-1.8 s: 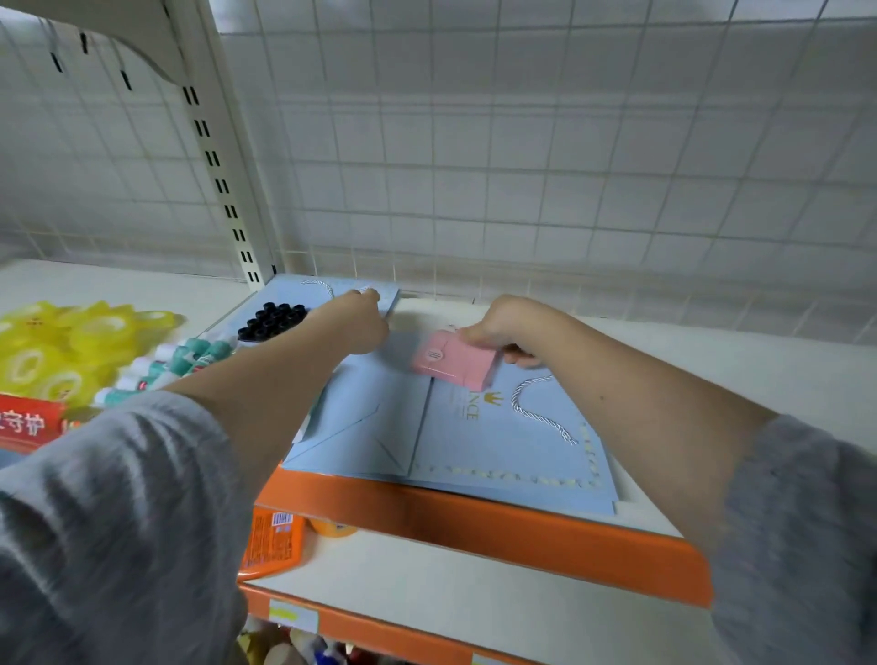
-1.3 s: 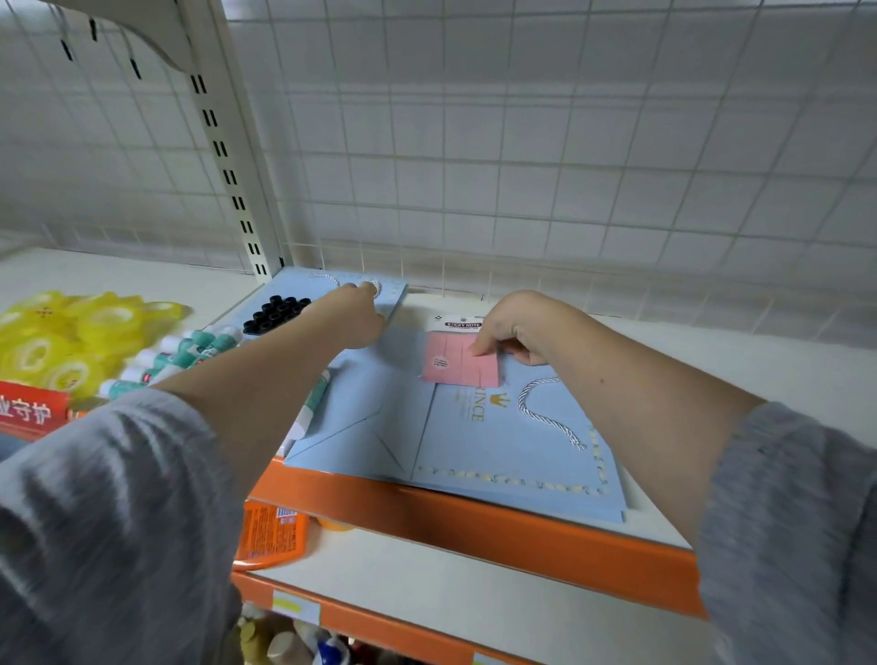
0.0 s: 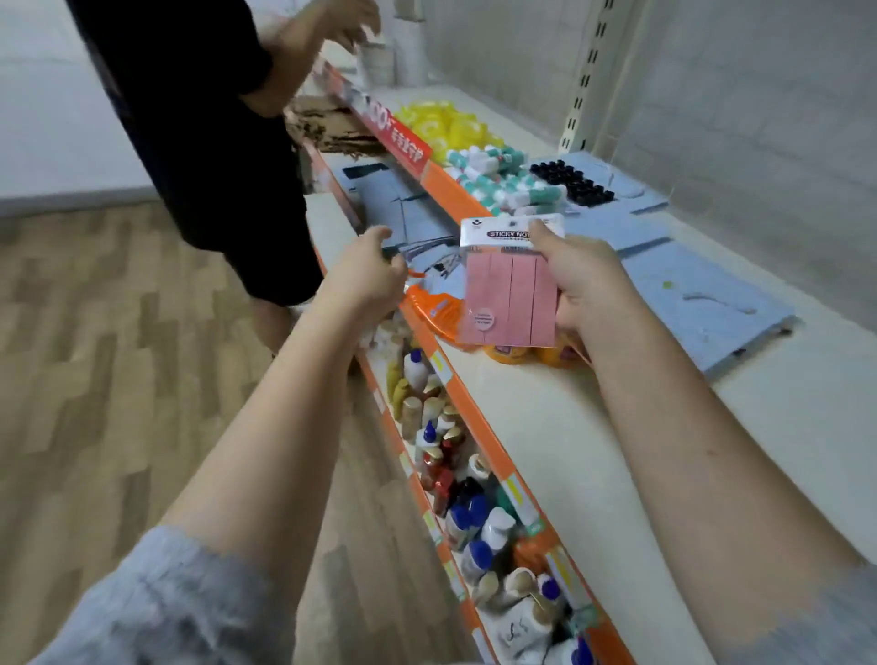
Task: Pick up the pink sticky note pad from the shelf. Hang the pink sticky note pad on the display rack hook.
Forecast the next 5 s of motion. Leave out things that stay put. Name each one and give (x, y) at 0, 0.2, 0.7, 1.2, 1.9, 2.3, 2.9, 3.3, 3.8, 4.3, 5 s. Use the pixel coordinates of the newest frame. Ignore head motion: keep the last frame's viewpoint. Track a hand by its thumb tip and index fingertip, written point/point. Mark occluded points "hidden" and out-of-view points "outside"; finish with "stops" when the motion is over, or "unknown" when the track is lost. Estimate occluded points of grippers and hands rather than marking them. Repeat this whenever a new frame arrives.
pink strip sticky note pad: (510, 284) (360, 350) outside outside hidden hidden hidden hidden hidden hidden hidden
left hand: (397, 246)/(384, 218) (210, 346)/(205, 319) outside unknown
right hand: (518, 225)/(518, 246) (355, 286)/(349, 312) outside outside unknown

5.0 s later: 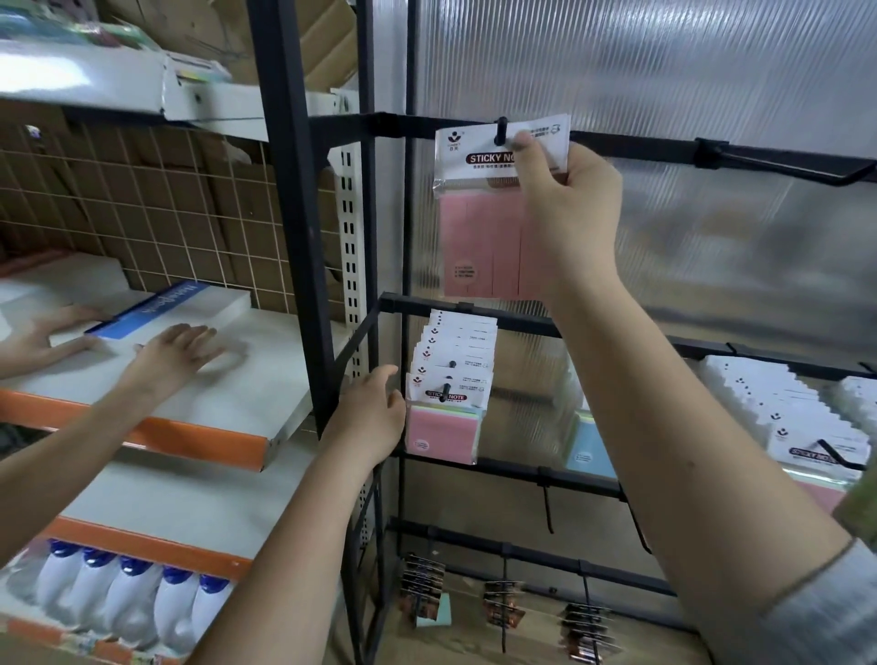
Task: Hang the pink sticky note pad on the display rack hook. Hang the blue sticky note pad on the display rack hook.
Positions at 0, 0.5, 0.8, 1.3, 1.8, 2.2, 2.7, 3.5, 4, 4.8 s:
pink strip sticky note pad: (499, 210) (500, 193) (499, 189) (495, 187) (495, 187) (495, 187) (495, 187) (495, 187) (495, 187) hidden
pink sticky note pad: (444, 421) (444, 421) (444, 421) (444, 421) (448, 426) (448, 433) (444, 450) (424, 419) (474, 330) (491, 207)
blue sticky note pad: (592, 436) (592, 436) (592, 436) (592, 436) (592, 436) (592, 436) (592, 436) (645, 486) (708, 461) (743, 412)
left hand: (395, 382)/(394, 353) (403, 389)/(404, 362) (401, 391)/(405, 372) (412, 399)/(418, 386) (438, 403)/(411, 391) (438, 415)/(415, 411) (423, 413)/(430, 431) (394, 367)/(401, 391) (448, 257)/(452, 305) (461, 124)/(460, 186)
right hand: (520, 136)/(518, 179) (516, 136)/(519, 166) (512, 139)/(535, 160) (550, 181)/(551, 186) (661, 342)/(648, 331) (682, 441)/(685, 421) (646, 426)/(660, 424) (690, 440)/(676, 469) (774, 403)/(757, 441) (816, 346)/(795, 383)

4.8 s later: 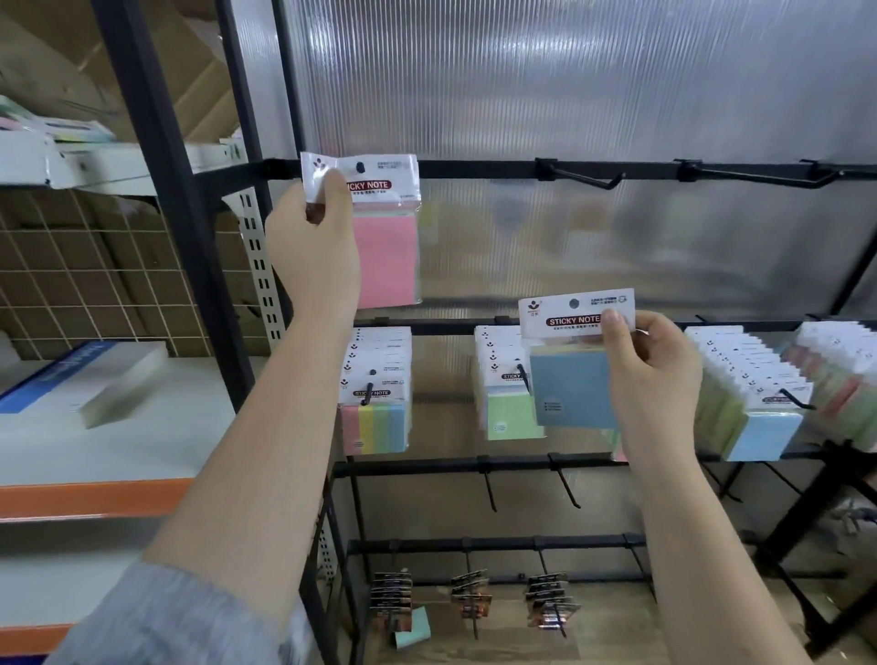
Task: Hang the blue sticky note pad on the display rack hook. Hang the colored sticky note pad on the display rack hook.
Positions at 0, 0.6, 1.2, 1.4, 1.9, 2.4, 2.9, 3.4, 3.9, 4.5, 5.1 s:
pink sticky note pad: (369, 232) (379, 221) stops
blue sticky note pad: (578, 361) (608, 276) (613, 241) (615, 237) (566, 227) (542, 213) stops
multicolored striped sticky note pad: (374, 414) (374, 414) (374, 414) (374, 414) (374, 414) (374, 414) (374, 414) (374, 414) (375, 413) (380, 415) (373, 444)
green sticky note pad: (515, 403) (515, 403) (515, 403) (515, 403) (515, 403) (515, 403) (515, 403) (515, 403) (515, 419) (549, 433) (582, 438)
left hand: (330, 170)/(337, 219) (355, 179)/(352, 209) (365, 181)/(343, 190) (366, 183)/(334, 194) (390, 285)/(389, 284) (379, 344)/(382, 340) (345, 374)/(338, 358) (351, 388)/(338, 374) (349, 401)/(338, 388) (364, 417)/(350, 412) (341, 413)/(354, 443)
right hand: (613, 303)/(604, 332) (640, 214)/(637, 233) (645, 173)/(638, 202) (646, 168)/(642, 195) (589, 178)/(595, 198) (564, 173)/(576, 179) (584, 302)/(568, 307) (549, 395)/(541, 379) (541, 389)/(525, 409) (588, 384)/(579, 428) (634, 389)/(625, 440)

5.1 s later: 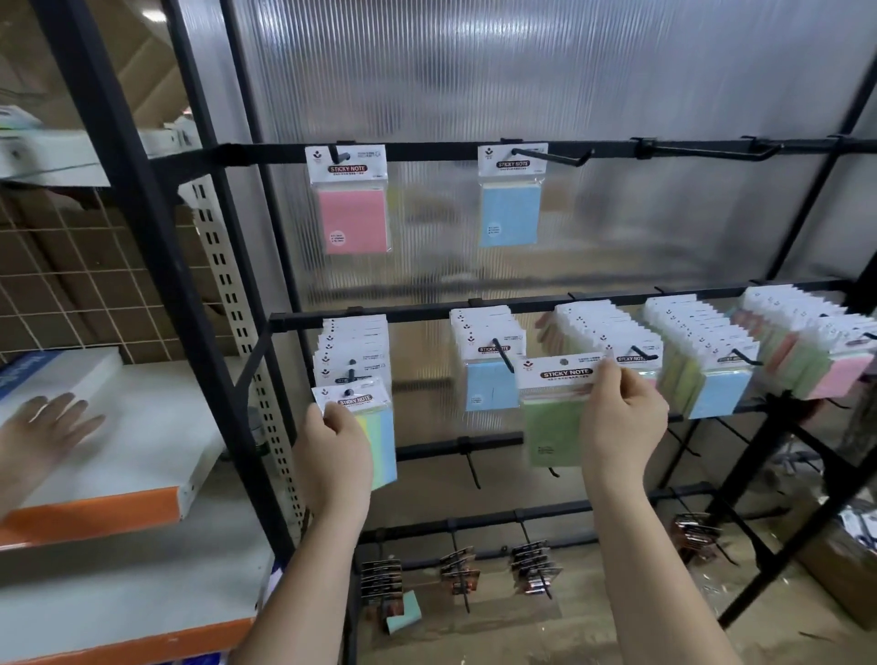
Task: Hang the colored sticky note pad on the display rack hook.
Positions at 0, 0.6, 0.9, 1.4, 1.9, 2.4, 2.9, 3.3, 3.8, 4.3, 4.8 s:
multicolored striped sticky note pad: (360, 433) (418, 409) (537, 385) (736, 304) (764, 199) (741, 202) (668, 189) (641, 186) stops
green sticky note pad: (562, 410) (667, 413) (764, 385) outside outside outside outside outside outside outside (761, 187)
left hand: (324, 405)/(340, 435) (383, 368)/(396, 406) (504, 337)/(514, 379) (715, 253)/(728, 294) (758, 144)/(763, 188) (746, 147)/(724, 192) (670, 146)/(667, 174) (646, 138)/(633, 166) (631, 282)/(629, 283) (642, 316)/(647, 319) (654, 318)/(657, 320)
right hand: (610, 359)/(605, 406) (744, 361)/(717, 415) (836, 336)/(817, 389) outside outside outside outside outside outside outside (789, 154)/(793, 164)

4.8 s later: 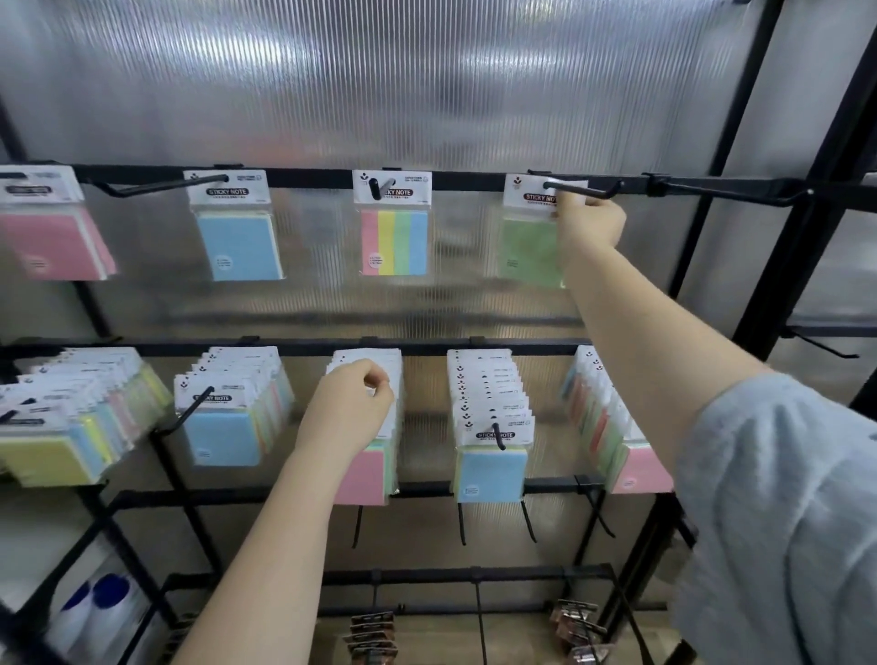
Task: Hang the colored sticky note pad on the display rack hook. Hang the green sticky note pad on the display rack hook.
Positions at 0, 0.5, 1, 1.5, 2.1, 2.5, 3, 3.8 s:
pink sticky note pad: (360, 468) (360, 468) (360, 468) (362, 466) (351, 486) (330, 454) (270, 462) (41, 452)
blue sticky note pad: (491, 462) (491, 462) (491, 462) (491, 479) (517, 488) (527, 442) (511, 378) (145, 323)
left hand: (379, 379)/(388, 382) (323, 395)/(332, 392) (318, 429)/(326, 408) (333, 436)/(320, 432) (313, 432)/(319, 483) (287, 401)/(293, 455) (215, 410)/(235, 450) outside
right hand: (561, 193)/(559, 204) (568, 225)/(571, 221) (532, 454)/(534, 427) (512, 452)/(506, 475) (560, 449)/(548, 501) (575, 400)/(561, 452) (555, 327)/(546, 380) (151, 265)/(117, 299)

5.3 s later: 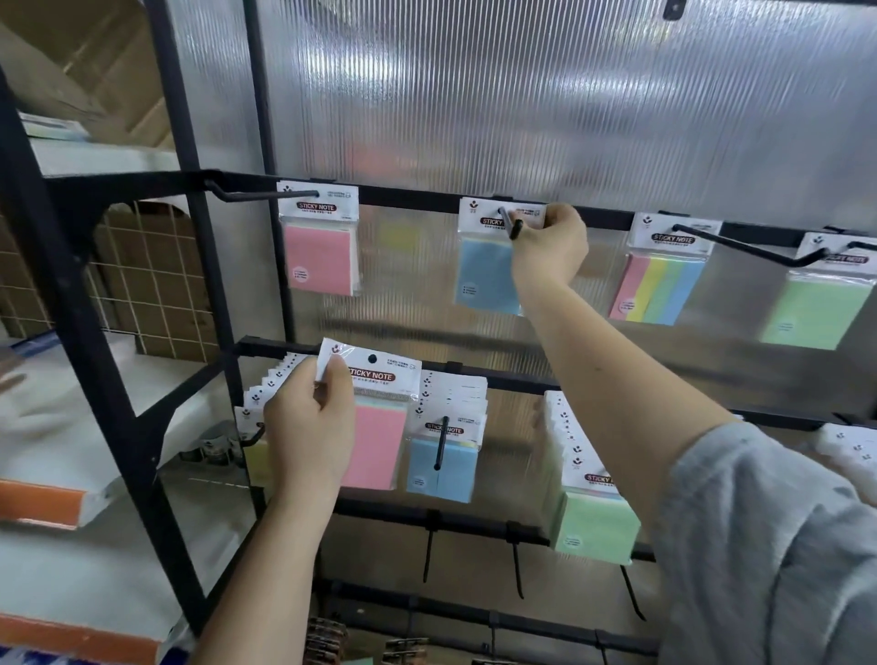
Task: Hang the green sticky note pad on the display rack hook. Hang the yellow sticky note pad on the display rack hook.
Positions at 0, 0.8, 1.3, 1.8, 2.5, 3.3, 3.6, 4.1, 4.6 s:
pink sticky note pad: (364, 417) (227, 314) (208, 254) (268, 253) (319, 240) stops
blue strip sticky note pad: (443, 457) (443, 457) (443, 457) (443, 457) (443, 457) (439, 455) (427, 470) (433, 507) (449, 474)
yellow sticky note pad: (256, 454) (256, 454) (256, 454) (256, 454) (256, 454) (288, 449) (280, 449) (291, 455) (256, 473)
left hand: (332, 352)/(332, 395) (198, 246)/(208, 279) (174, 175)/(197, 198) (250, 193)/(249, 221) (313, 196)/(288, 202) (257, 400)/(260, 385) (242, 414)/(240, 393) (247, 421)/(251, 424) (223, 422)/(238, 447)
right hand: (522, 212)/(529, 222) (446, 365)/(434, 362) (428, 394)/(421, 390) (435, 409)/(431, 403) (446, 418)/(440, 413) (462, 457)/(472, 443) (455, 446)/(437, 460) (471, 470)/(452, 516) (502, 439)/(468, 462)

